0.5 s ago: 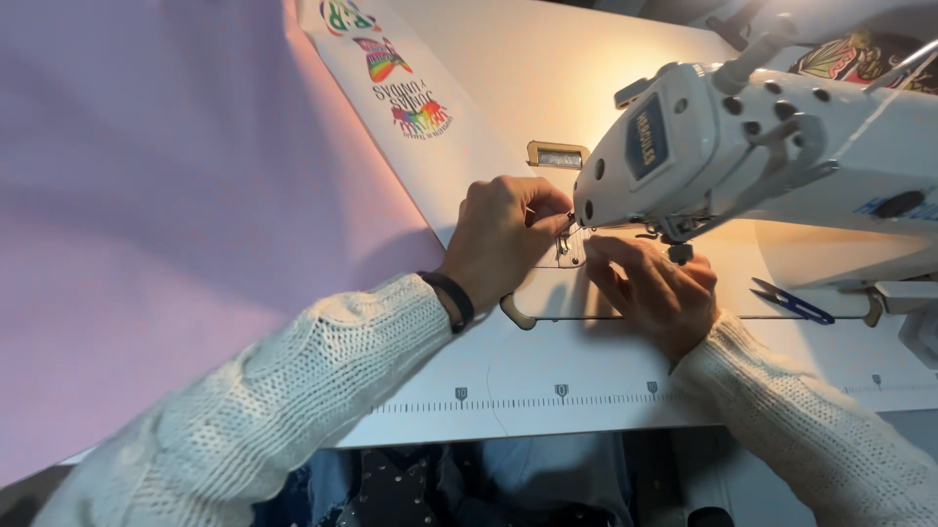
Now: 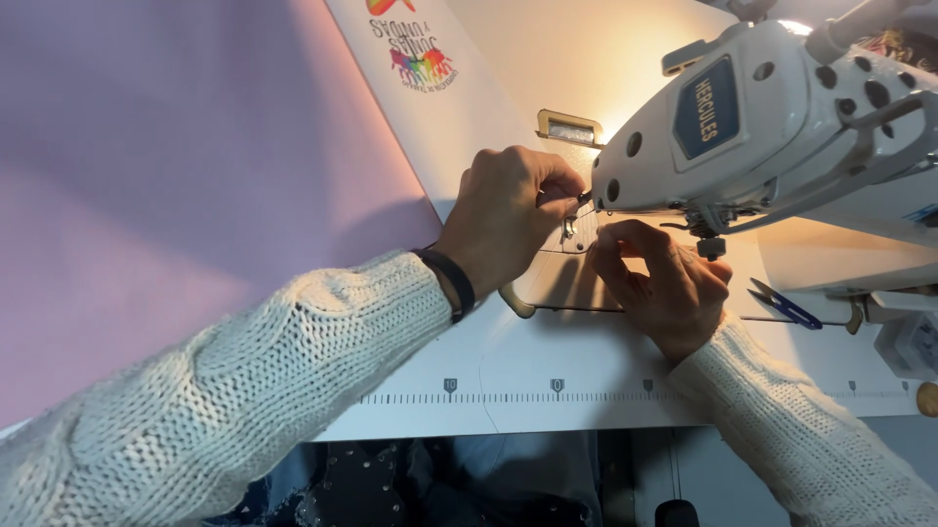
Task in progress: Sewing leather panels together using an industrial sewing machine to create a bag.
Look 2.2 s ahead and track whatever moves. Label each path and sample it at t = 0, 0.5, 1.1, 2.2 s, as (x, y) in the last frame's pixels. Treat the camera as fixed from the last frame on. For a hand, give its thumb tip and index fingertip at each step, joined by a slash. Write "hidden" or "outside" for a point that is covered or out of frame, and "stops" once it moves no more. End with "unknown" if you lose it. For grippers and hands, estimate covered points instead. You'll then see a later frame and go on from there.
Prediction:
thin sewing thread: (591, 224) (591, 225) (593, 222) (614, 234)
left hand: (575, 204)/(582, 203) (574, 214)/(576, 209) (571, 211)/(573, 208) (580, 231)/(553, 246)
right hand: (606, 231)/(615, 236) (607, 226)/(616, 236) (613, 228)/(619, 234) (634, 249)/(643, 236)

